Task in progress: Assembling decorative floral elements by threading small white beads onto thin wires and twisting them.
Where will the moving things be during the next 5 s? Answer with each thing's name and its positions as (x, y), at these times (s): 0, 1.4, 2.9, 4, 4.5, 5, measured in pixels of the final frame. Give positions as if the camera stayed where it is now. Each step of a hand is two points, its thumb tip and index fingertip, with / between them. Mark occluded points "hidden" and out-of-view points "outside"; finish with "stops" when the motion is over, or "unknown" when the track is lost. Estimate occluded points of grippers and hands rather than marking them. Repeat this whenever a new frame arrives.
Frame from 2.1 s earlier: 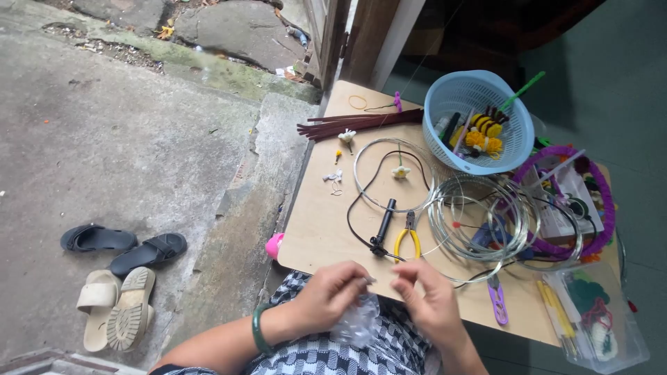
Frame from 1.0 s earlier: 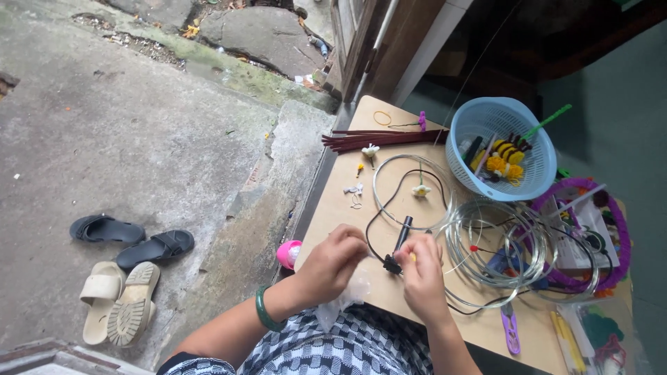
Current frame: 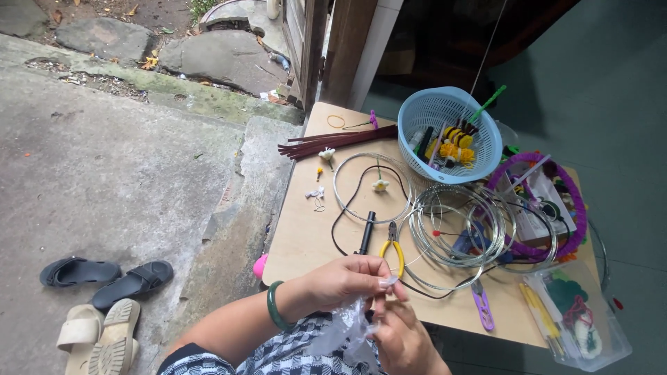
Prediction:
clear plastic film: (346, 331) (331, 308) (332, 324) (353, 314) (338, 219) (339, 222)
small wire loop petal: (390, 280) (383, 254) (393, 281) (400, 264) (395, 247) hidden
thin white thread: (483, 63) (494, 42) (490, 65) (537, 67) (503, 57) (531, 26)
left hand: (387, 286)/(384, 289) (374, 256)/(369, 256) (382, 283)/(382, 283) (390, 264)/(387, 273) (384, 247)/(381, 250) (379, 254)/(388, 260)
right hand: (371, 326)/(370, 321) (386, 257)/(386, 257) (395, 288)/(403, 294) (411, 273)/(410, 260) (401, 260)/(392, 259) (414, 246)/(407, 249)

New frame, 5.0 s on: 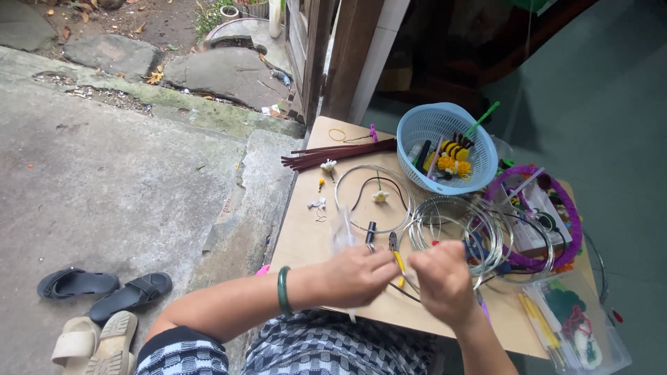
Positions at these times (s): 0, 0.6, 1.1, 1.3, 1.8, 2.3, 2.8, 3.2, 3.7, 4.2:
clear plastic film: (345, 235) (332, 230) (350, 306) (362, 320) (334, 230) (317, 261) (328, 230) (355, 313) (344, 313) (343, 322)
small wire loop petal: hidden hidden (398, 255) (406, 277) hidden hidden hidden (379, 270) (370, 265) hidden
thin white thread: (526, 57) (503, 80) (492, 82) (493, 78) (495, 68) (490, 61) (498, 63) (484, 66) (477, 73) (485, 70)
left hand: (384, 268)/(393, 274) (385, 268)/(382, 275) (384, 258)/(386, 258) (389, 276)/(389, 278) (369, 270)/(373, 275) (353, 312)/(366, 310) (374, 259)/(372, 260) (364, 276)/(369, 273) (356, 266)/(361, 264) (365, 280)/(367, 282)
right hand: (418, 261)/(411, 263) (417, 276)/(403, 280) (392, 283)/(389, 280) (405, 267)/(393, 267) (405, 280)/(393, 282) (401, 296)/(403, 303) (382, 303)/(382, 302) (378, 307)/(368, 310) (370, 315)/(372, 321) (391, 303)/(376, 301)

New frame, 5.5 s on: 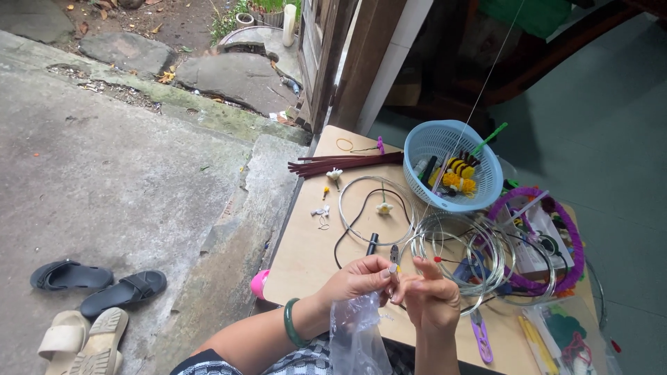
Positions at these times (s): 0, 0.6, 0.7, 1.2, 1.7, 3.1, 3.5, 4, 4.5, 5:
clear plastic film: (356, 333) (356, 307) (353, 303) (366, 314) (387, 322) (350, 328) (369, 317) (343, 342) (358, 329) (373, 316)
small wire loop petal: (393, 270) (401, 267) (404, 263) (407, 250) (411, 253) (385, 268) (390, 252) (408, 309) (394, 255) (405, 250)
thin white thread: (479, 96) (476, 95) (475, 95) (472, 93) (477, 91) (501, 92) (509, 91) (482, 96) (518, 101) (499, 95)
left hand: (390, 275)/(393, 278) (395, 265)/(396, 268) (396, 261)/(397, 262) (401, 255)/(404, 255) (405, 256)/(409, 254) (382, 272)/(385, 275) (385, 253)/(385, 256) (405, 304)/(396, 305) (385, 255)/(385, 257) (400, 253)/(402, 260)
right hand: (416, 289)/(411, 285) (416, 259)/(410, 251) (416, 253)/(410, 246) (419, 248)/(420, 236) (408, 263)/(431, 239) (418, 287)/(418, 280) (397, 314)/(401, 306) (438, 266)/(438, 267) (398, 314)/(401, 314) (423, 307)/(409, 313)

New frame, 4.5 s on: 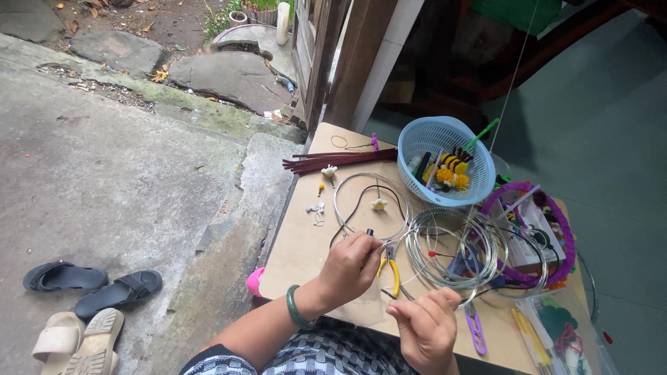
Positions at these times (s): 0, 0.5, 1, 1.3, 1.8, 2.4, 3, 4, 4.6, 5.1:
clear plastic film: (352, 322) (367, 309) (384, 310) (376, 309) (372, 311) (370, 301) (360, 333) (375, 330) (405, 317) (352, 337)
small wire loop petal: (388, 248) (398, 243) (406, 251) (402, 252) (399, 235) (383, 229) (408, 290) (418, 275) (419, 298) (397, 284)
thin white thread: (507, 94) (488, 88) (482, 86) (477, 85) (483, 82) (505, 81) (489, 81) hidden (444, 98) (388, 94)
left hand: (379, 249)/(379, 251) (393, 246)/(395, 253) (398, 255)/(402, 250) (394, 253)/(400, 248) (391, 243)/(395, 243) (378, 235)/(383, 230) (401, 285)/(401, 294) (409, 275)/(409, 280) (420, 319)/(416, 284) (391, 288)/(387, 291)
right hand: (391, 305)/(394, 306) (416, 299)/(402, 305) (404, 262)/(417, 232) (399, 255)/(407, 229) (391, 257)/(394, 248) (409, 278)/(412, 267) (433, 276)/(447, 302) (436, 291)/(425, 277) (428, 300)/(430, 298) (411, 283)/(407, 290)

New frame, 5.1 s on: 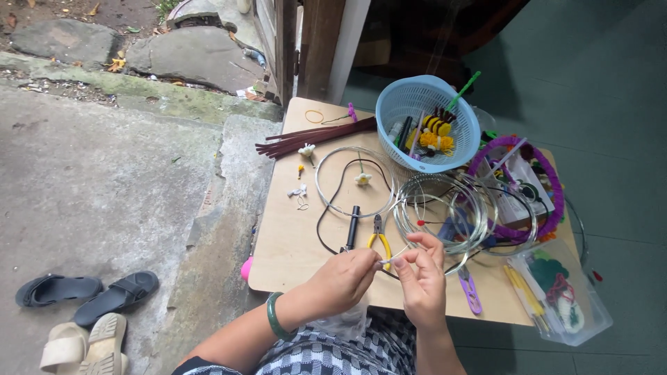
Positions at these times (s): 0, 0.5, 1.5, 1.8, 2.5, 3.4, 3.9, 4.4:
clear plastic film: (344, 321) (329, 289) (326, 275) (329, 275) (326, 278) (322, 285) (316, 293) (309, 290)
purple thread snips: (470, 291) (475, 284) (327, 215) (321, 219) (324, 221) (322, 227) (324, 234) (339, 226)
small wire loop petal: (385, 261) (345, 215) (320, 206) (326, 208) (333, 211) (333, 218) (331, 221) (319, 204)
thin white thread: (329, 67) (261, 70) stops
left hand: (378, 267)/(375, 269) (333, 221)/(344, 232) (309, 216)/(324, 219) (315, 217)/(326, 220) (321, 220)/(328, 223) (321, 233)/(321, 228) (320, 235)/(332, 224) (311, 229)/(320, 200)
right hand: (398, 259)/(395, 266) (469, 285)/(480, 281) (335, 222)/(330, 223) (328, 223)/(325, 224) (330, 224)/(329, 222) (329, 228)/(331, 231) (327, 236)/(319, 227) (340, 233)/(347, 240)

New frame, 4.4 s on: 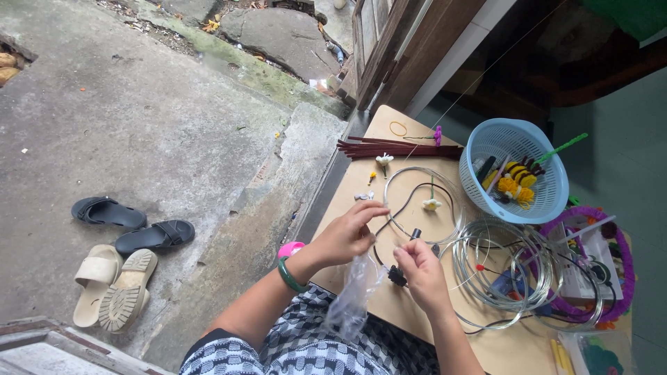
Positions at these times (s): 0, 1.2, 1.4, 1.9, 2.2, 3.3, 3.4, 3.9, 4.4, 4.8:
clear plastic film: (354, 296) (429, 356) (427, 354) (422, 347) (421, 346) (411, 310) (410, 296) (418, 270) (446, 283) (453, 286)
purple thread snips: (402, 244) (478, 360) (477, 355) (473, 348) (471, 347) (460, 302) (472, 312) (548, 355) (538, 338) (562, 355)
small wire loop petal: (388, 216) (362, 223) (370, 220) (385, 223) (373, 202) hidden hidden hidden hidden hidden
left hand: (371, 237)/(391, 213) (361, 228)/(362, 211) (368, 227)/(372, 206) (386, 226)/(384, 224) (374, 209)/(372, 217) (428, 312)/(427, 275) (416, 296)/(410, 293) (417, 274)/(417, 272) (447, 287)/(442, 280) (457, 291)/(439, 286)
right hand: (397, 250)/(402, 258) (466, 345)/(454, 334) (450, 357)/(455, 332) (444, 352)/(450, 329) (441, 347)/(445, 325) (430, 296)/(431, 294) (437, 307)/(439, 296) (535, 354)/(547, 358) (529, 342)/(537, 333) (450, 352)/(459, 332)

